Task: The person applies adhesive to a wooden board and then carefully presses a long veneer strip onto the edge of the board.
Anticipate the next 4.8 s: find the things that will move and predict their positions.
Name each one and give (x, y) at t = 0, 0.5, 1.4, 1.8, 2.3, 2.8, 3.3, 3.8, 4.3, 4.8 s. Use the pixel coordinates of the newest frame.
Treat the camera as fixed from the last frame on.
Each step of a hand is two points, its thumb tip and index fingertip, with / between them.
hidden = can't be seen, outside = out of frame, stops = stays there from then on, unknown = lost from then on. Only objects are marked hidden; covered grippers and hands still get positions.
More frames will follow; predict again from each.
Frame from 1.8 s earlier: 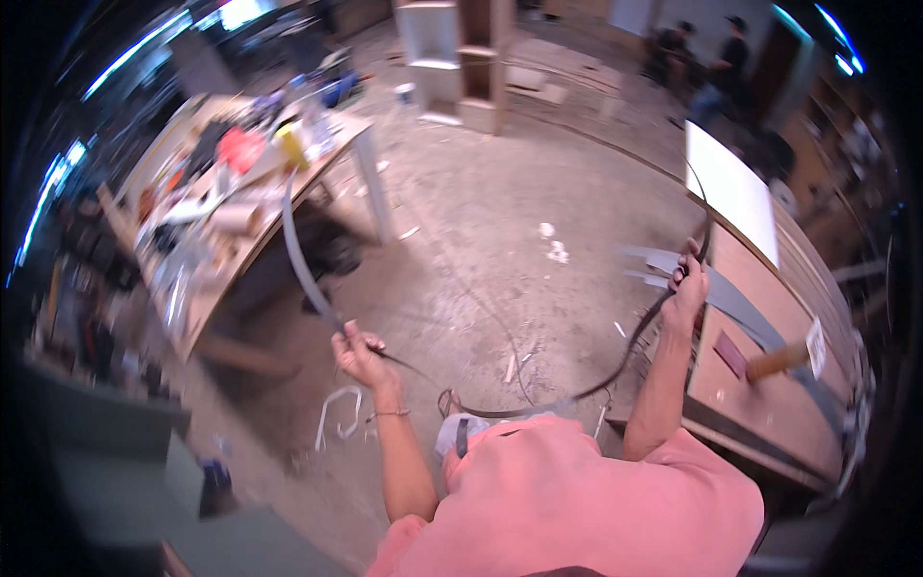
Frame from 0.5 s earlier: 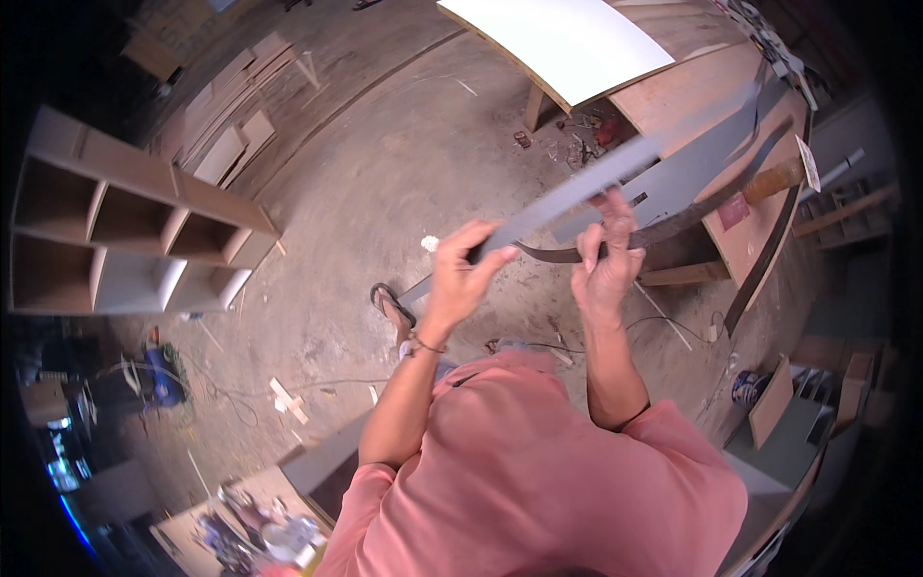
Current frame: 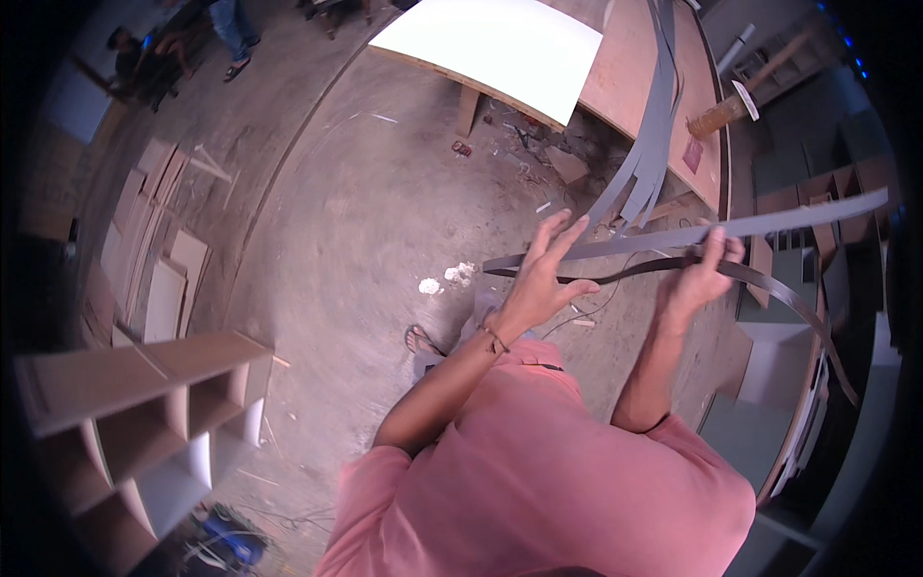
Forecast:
long gray veneer strip: (487, 267) (478, 211) (506, 193) (493, 196) (505, 191) (504, 182) (503, 177) (504, 179) (493, 223) (585, 215)
white laminated wooden board: (498, 50) (498, 50) (496, 50) (501, 50) (497, 52) (500, 48) (501, 50) (500, 51) (491, 63) (488, 68)
left hand: (592, 286)/(582, 221) (396, 192)/(381, 174) (374, 70)/(369, 50) (374, 67)/(374, 49) (378, 69)/(373, 48) (379, 70)/(372, 47) (379, 74)/(368, 47) (378, 70)/(366, 45) (366, 94)/(351, 63) (338, 64)/(343, 70)
right hand: (719, 229)/(721, 230) (719, 195)/(727, 197) (606, 145)/(621, 147) (570, 138)/(583, 143) (563, 140)/(576, 147) (562, 141)/(578, 146) (560, 142)/(575, 145) (559, 146)/(574, 150) (548, 176)/(567, 174) (534, 164)/(556, 160)

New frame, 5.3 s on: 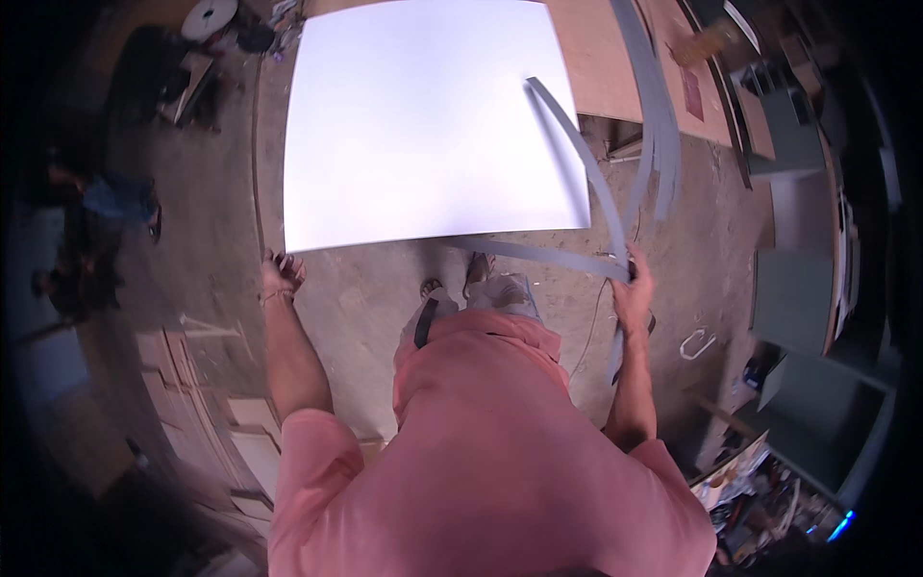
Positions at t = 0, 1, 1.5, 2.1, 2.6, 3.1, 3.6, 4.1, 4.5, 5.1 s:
long gray veneer strip: (616, 364) (700, 367) (660, 368) (647, 374) (648, 379) (639, 380) (643, 377) (636, 378) (639, 374) (649, 367)
left hand: (270, 248)/(283, 252) (311, 263)/(310, 255) (310, 238)/(297, 243) (308, 238)/(299, 240) (306, 237)/(298, 241) (304, 238)/(297, 243) (308, 237)/(296, 243) (305, 240)/(294, 244) (302, 241)/(293, 244) (392, 232)/(392, 233)
right hand: (606, 269)/(620, 243) (524, 293)/(509, 276) (499, 268)/(488, 252) (500, 261)/(488, 243) stops

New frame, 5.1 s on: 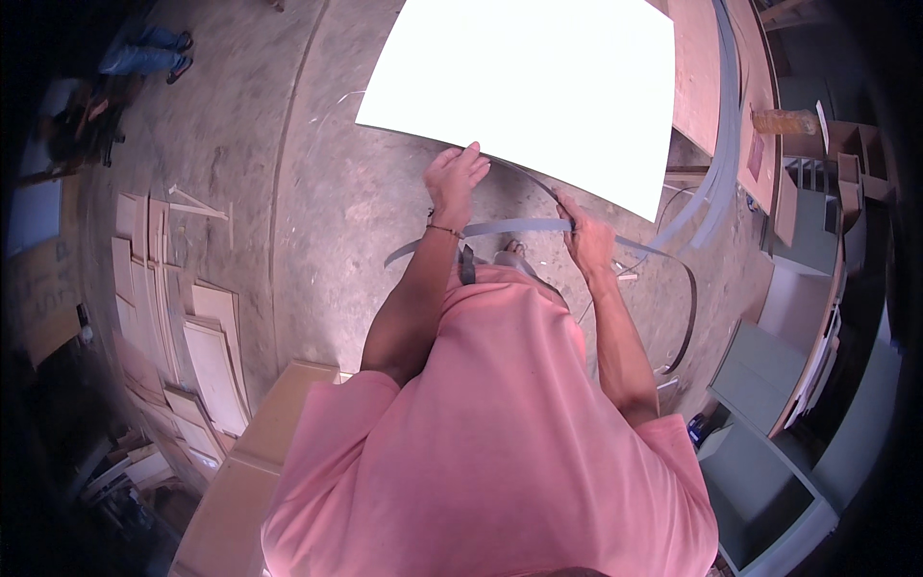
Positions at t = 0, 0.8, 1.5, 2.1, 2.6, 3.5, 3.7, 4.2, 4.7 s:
long gray veneer strip: (675, 364) (674, 361) (698, 329) (741, 329) (737, 329) (743, 309) (750, 301) (753, 299) (767, 303)
left hand: (474, 144)/(467, 148) (472, 148)/(469, 151) (495, 158)/(490, 160) (605, 204)/(597, 205) (609, 202)/(602, 206) (626, 216)/(617, 215) (626, 216)/(615, 215) (624, 216)/(614, 217) (628, 215)/(623, 213)
right hand: (563, 212)/(557, 189) (565, 207)/(560, 185) (623, 247)/(622, 227) (645, 243)/(641, 229) (646, 234)/(641, 222) (646, 237)/(646, 224) (650, 237)/(648, 224) (653, 238)/(650, 225) (716, 254)/(718, 246)

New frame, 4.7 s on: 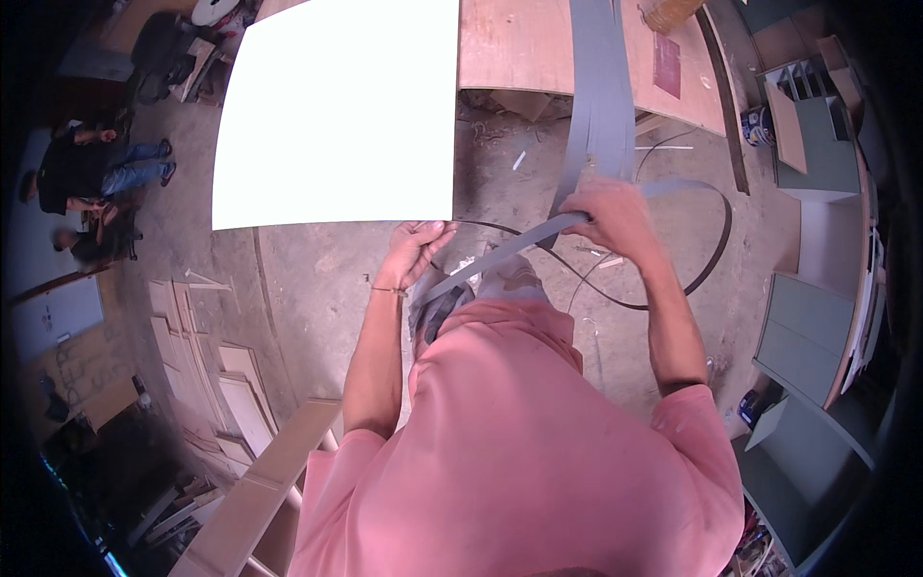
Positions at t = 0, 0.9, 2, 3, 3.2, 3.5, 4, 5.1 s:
long gray veneer strip: (707, 271) (682, 358) (618, 368) (582, 301) (534, 259) (598, 301) (636, 309) (651, 271)
left hand: (439, 221)/(443, 218) (444, 214)/(436, 212) (445, 217)/(446, 211) (347, 196)/(372, 195) (343, 201)/(367, 199) (347, 203)/(373, 203) (345, 205)/(359, 204) (375, 226)/(384, 226)
right hand: (570, 227)/(572, 214) (809, 233)/(801, 224) (622, 96)/(610, 111) (565, 37)/(591, 37) (572, 29)/(591, 26) (600, 26)/(615, 29) (607, 29)/(626, 21) (618, 27)/(623, 31)

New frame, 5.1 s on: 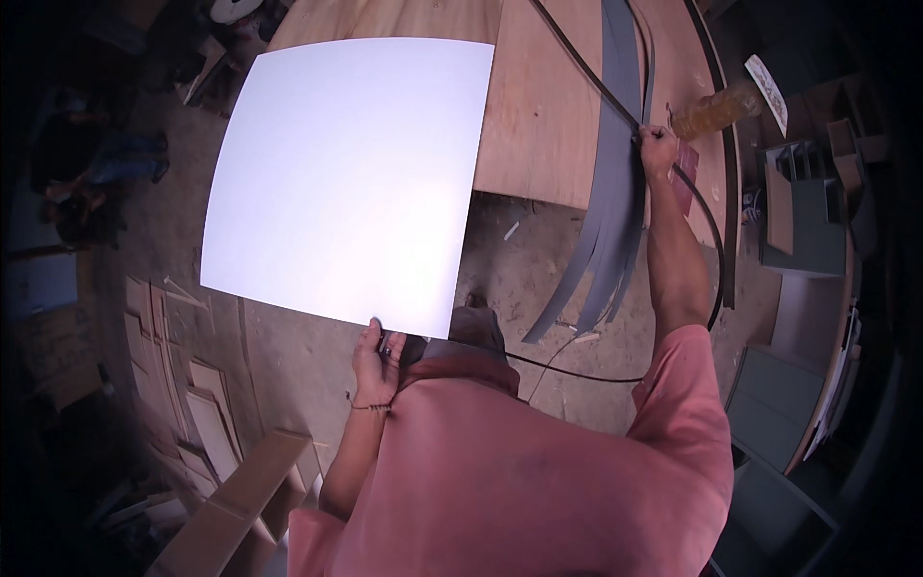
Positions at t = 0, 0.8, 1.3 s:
long gray veneer strip: (627, 381) (625, 399) (473, 430)
white laminated wooden board: (350, 173) (337, 187) (300, 208)
left hand: (371, 321)/(379, 320) (335, 306)/(348, 299) (228, 287)/(237, 282)
right hand: (643, 127)/(646, 130) (662, 130)/(660, 128) (316, 332)/(318, 331)

